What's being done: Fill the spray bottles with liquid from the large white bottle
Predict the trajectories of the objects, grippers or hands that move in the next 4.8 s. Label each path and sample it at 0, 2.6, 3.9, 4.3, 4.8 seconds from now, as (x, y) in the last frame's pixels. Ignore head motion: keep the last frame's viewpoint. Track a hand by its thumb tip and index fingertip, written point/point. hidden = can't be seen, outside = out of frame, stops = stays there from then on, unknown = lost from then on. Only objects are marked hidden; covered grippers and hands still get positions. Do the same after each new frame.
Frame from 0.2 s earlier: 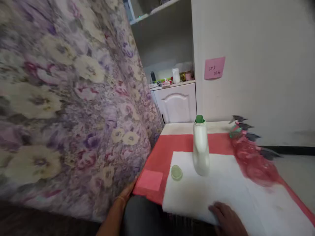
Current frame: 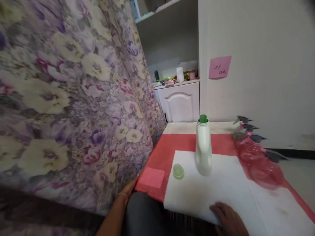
right hand: (225, 224)/(211, 208) (225, 226)/(209, 207) (218, 220)/(210, 214) stops

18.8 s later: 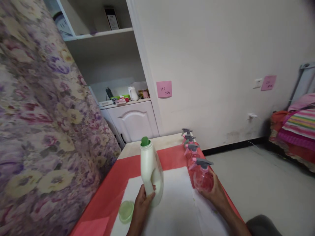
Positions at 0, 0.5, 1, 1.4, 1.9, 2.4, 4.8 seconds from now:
pink spray bottle with grey trigger: (203, 178) (200, 181) (194, 195) (187, 211) (184, 226) (183, 225) (200, 177)
left hand: (154, 191)/(153, 186) (154, 191)/(153, 187) (149, 207)/(145, 200) (175, 201)/(177, 187) (180, 209)/(184, 199) (181, 209)/(180, 199) (174, 215)/(173, 200)

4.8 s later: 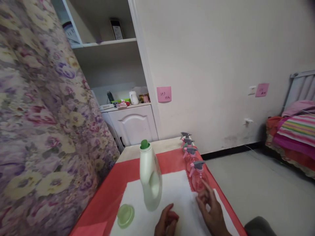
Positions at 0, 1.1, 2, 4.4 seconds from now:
left hand: (173, 218)/(172, 203) (164, 219)/(146, 191) (168, 222)/(165, 198) unknown
right hand: (200, 197)/(203, 181) (185, 213)/(191, 179) (188, 213)/(186, 202) (201, 191)/(199, 169)

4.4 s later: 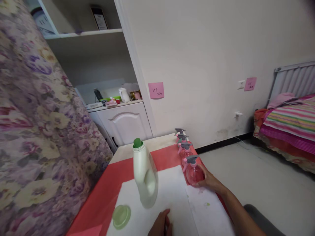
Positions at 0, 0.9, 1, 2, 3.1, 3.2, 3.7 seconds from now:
pink spray bottle with grey trigger: (194, 172) (197, 169) (199, 167) hidden (176, 203) (176, 203) (176, 224)
right hand: (196, 185)/(193, 164) (196, 177)/(197, 159) (198, 175)/(199, 157) unknown

